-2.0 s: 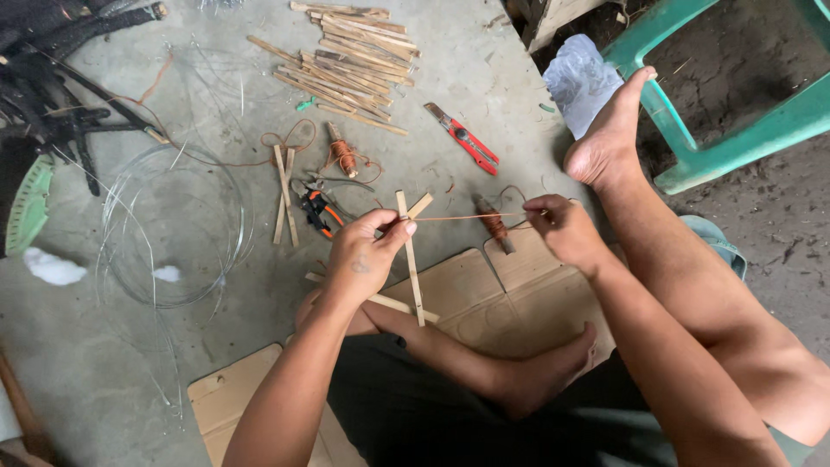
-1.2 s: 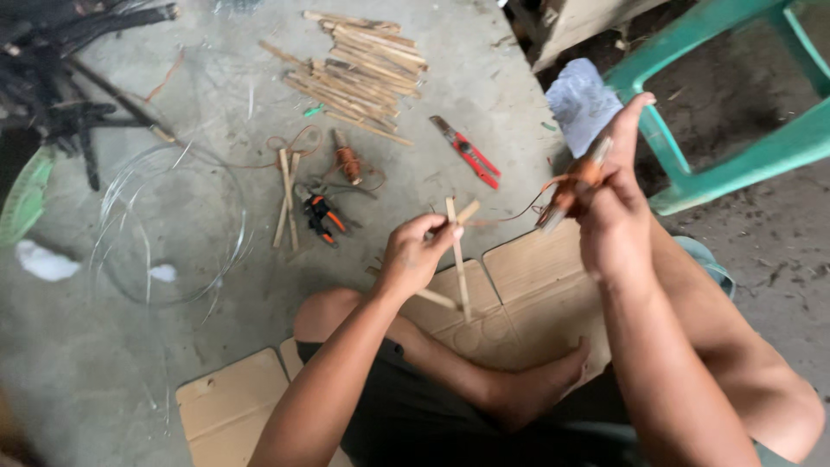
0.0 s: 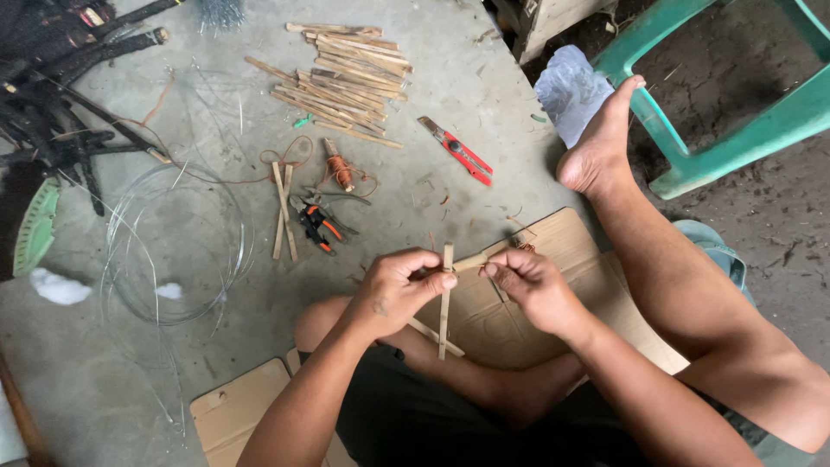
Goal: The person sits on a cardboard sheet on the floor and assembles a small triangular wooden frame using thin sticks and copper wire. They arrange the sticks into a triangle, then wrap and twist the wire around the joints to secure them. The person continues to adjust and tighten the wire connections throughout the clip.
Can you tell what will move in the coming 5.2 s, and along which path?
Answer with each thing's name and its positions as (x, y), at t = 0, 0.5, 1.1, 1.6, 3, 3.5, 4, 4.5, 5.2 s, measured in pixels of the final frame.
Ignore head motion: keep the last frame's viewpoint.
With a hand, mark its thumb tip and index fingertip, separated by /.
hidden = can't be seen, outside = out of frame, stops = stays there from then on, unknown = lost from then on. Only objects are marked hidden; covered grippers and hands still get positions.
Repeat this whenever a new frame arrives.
triangular wooden stick frame: (445, 301) (450, 293) (451, 324) (460, 324) (457, 292) (461, 289) (442, 267) (442, 285) (431, 267)
left hand: (452, 281)/(448, 273) (457, 260)/(450, 253) (457, 287)/(454, 286) (468, 287)/(460, 286) (451, 270)/(453, 271) (450, 273)/(454, 283) (422, 239)/(420, 246) (402, 237)/(408, 248) (384, 217)/(390, 228)
right hand: (492, 274)/(486, 278) (489, 268)/(488, 273) (502, 264)/(496, 266) (512, 264)/(506, 272) (458, 328)/(473, 300) (473, 314)/(473, 293) (501, 316)/(493, 309) (498, 327)/(495, 324) (523, 341)/(523, 342)

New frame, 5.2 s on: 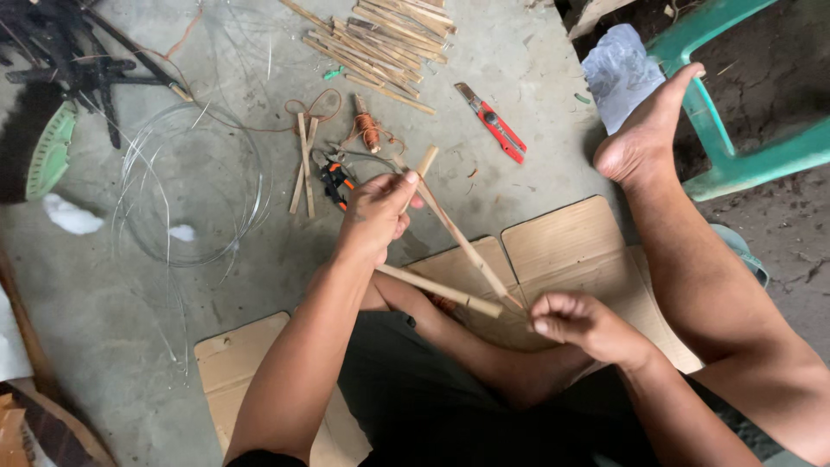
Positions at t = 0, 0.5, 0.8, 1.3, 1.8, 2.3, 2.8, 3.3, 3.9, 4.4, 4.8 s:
triangular wooden stick frame: (456, 236) (492, 292) (490, 307) (482, 294) (473, 249) (462, 226) (474, 288) (489, 310) (484, 315) (481, 232) (477, 227)
left hand: (415, 178)/(419, 191) (479, 226)/(483, 237) (483, 241)/(485, 254) (484, 256)/(474, 262) (477, 215)/(468, 216) (433, 176)/(435, 189) (459, 221)/(464, 234) (490, 270)/(485, 276) (487, 275)/(478, 278) (467, 195)/(465, 203) (451, 175)/(453, 190)
right hand: (538, 322)/(537, 323) (501, 286)/(484, 272) (504, 275)/(498, 274) (518, 212)/(520, 209) (514, 248)/(516, 244) (498, 313)/(492, 309) (514, 261)/(507, 264) (550, 179)/(551, 176) (565, 180)/(566, 178) (516, 302)/(512, 293) (506, 322)/(501, 306)

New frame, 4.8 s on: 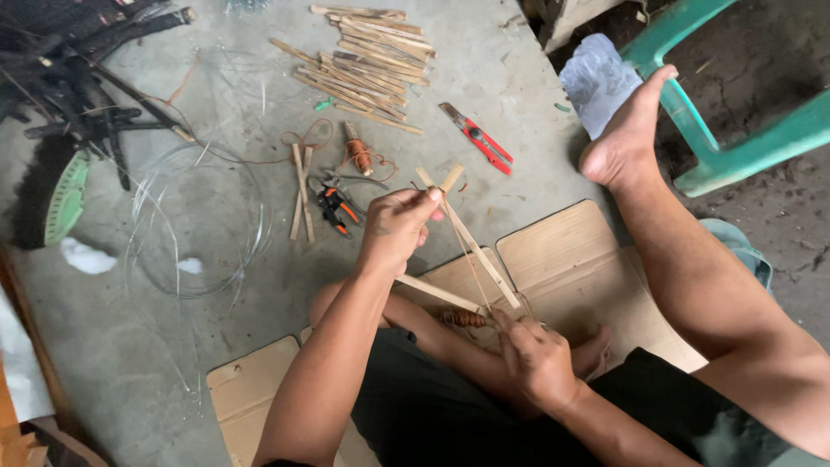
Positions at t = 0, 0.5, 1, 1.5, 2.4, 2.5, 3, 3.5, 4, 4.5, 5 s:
triangular wooden stick frame: (467, 239) (490, 330) (470, 319) (472, 293) (467, 251) (464, 255) (486, 315) (458, 322) (486, 394) (478, 333) (469, 287)
left hand: (437, 191)/(441, 205) (482, 261)/(482, 276) (481, 278)/(471, 276) (477, 251)/(468, 257) (436, 198)/(440, 214) (432, 200)/(437, 216) (484, 260)/(480, 271) (470, 274)/(458, 275) (519, 356)/(507, 347) (488, 293)/(480, 290) (469, 252)/(464, 253)
right hand: (505, 330)/(498, 314) (532, 219)/(530, 221) (569, 211)/(570, 210) (539, 295)/(541, 297) (500, 346)/(497, 342) (505, 340)/(500, 342) (523, 246)/(517, 249) (614, 272)/(616, 275) (535, 230)/(538, 230) (485, 300)/(480, 297) (539, 276)/(525, 276)

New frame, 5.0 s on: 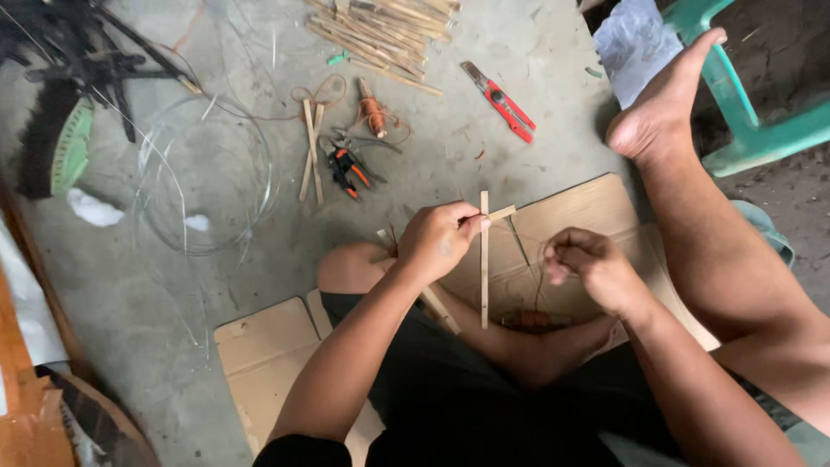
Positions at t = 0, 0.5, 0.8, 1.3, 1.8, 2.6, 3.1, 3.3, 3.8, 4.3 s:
triangular wooden stick frame: (485, 262) (497, 273) (497, 277) (503, 267) (510, 262) (487, 294) (480, 284) (478, 286) (478, 290) (482, 293)
left hand: (488, 226)/(482, 227) (505, 241)/(501, 239) (504, 233)/(498, 235) (496, 222)/(493, 225) (490, 223)/(491, 220) (492, 228)/(492, 207) (493, 219)/(503, 209) (497, 226)/(512, 222) (495, 232)/(500, 232) (494, 230)/(492, 229)
right hand: (557, 256)/(542, 255) (515, 258)/(509, 256) (526, 252)/(523, 248) (505, 231)/(505, 232) (506, 223)/(510, 224) (497, 231)/(498, 222) (494, 238)/(491, 232) (498, 244)/(491, 237) (504, 251)/(495, 244) (501, 227)/(511, 223)

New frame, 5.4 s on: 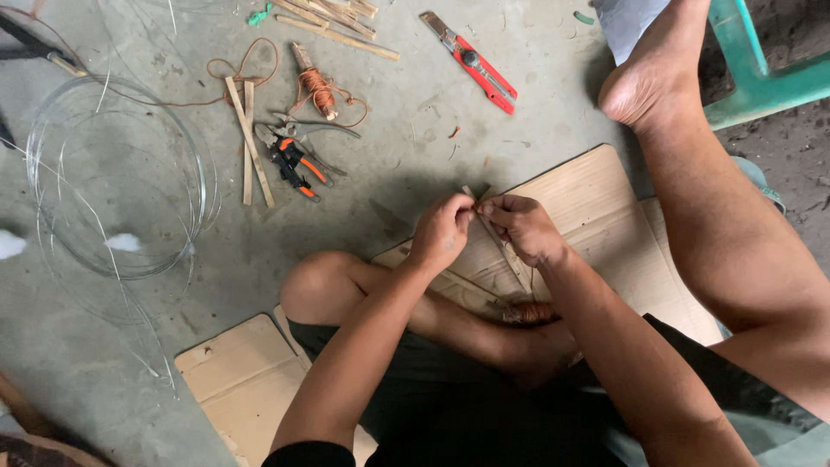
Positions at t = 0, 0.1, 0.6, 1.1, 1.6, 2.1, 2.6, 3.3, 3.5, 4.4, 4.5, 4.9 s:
triangular wooden stick frame: (497, 246) (498, 247) (500, 250) (506, 262) (501, 253) (470, 288) (460, 285) (468, 279) (463, 283) (459, 288) (459, 287) (494, 253)
left hand: (471, 211)/(471, 201) (477, 215)/(473, 205) (466, 211)/(461, 208) (480, 204)/(478, 206) (473, 197)/(469, 197) (479, 209)/(476, 213) (480, 219)/(491, 213) (466, 206)/(472, 190) (469, 210)/(472, 196) (487, 224)/(508, 206) (489, 229)/(505, 218) (475, 218)/(477, 212)
right hand: (486, 205)/(481, 211) (486, 207)/(482, 211) (493, 211)/(488, 212) (492, 219)/(495, 216) (498, 214)/(497, 213) (481, 223)/(482, 210) (489, 240)/(477, 229) (476, 219)/(472, 213) (475, 225)/(472, 219) (483, 247)/(476, 243) (485, 250)/(477, 245) (488, 219)/(491, 215)

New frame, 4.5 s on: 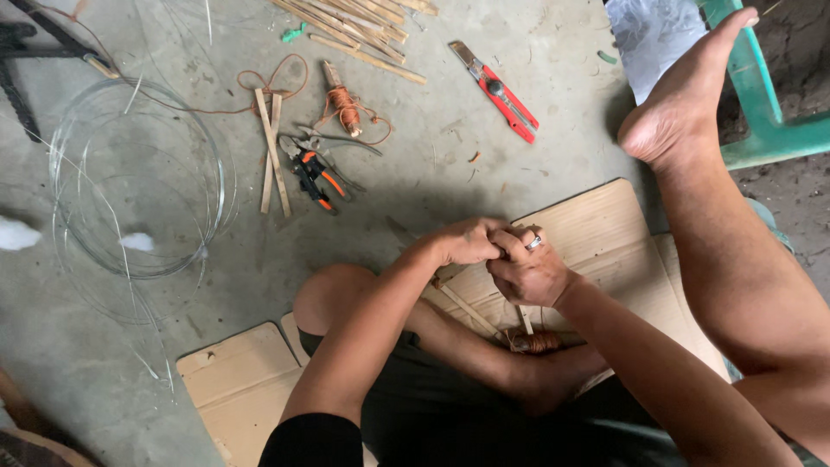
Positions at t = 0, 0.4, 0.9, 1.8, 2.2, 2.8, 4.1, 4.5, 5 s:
triangular wooden stick frame: (469, 309) (506, 277) (509, 280) (511, 274) (510, 274) (514, 266) (475, 305) (475, 303) (475, 311)
left hand: (502, 252)/(518, 242) (488, 240)/(491, 235) (484, 242)/(489, 228) (493, 240)/(485, 239) (478, 233)/(470, 232) (495, 217)/(492, 225) (492, 232)/(508, 217) (488, 235)/(492, 231) (488, 245)/(499, 240)
right hand: (499, 273)/(491, 268) (502, 243)/(505, 239) (498, 240)/(497, 235) (503, 239)/(500, 236) (526, 241)/(520, 233) (514, 233)/(531, 246) (493, 263)/(483, 256) (497, 248)/(499, 242) (503, 267)/(492, 262)

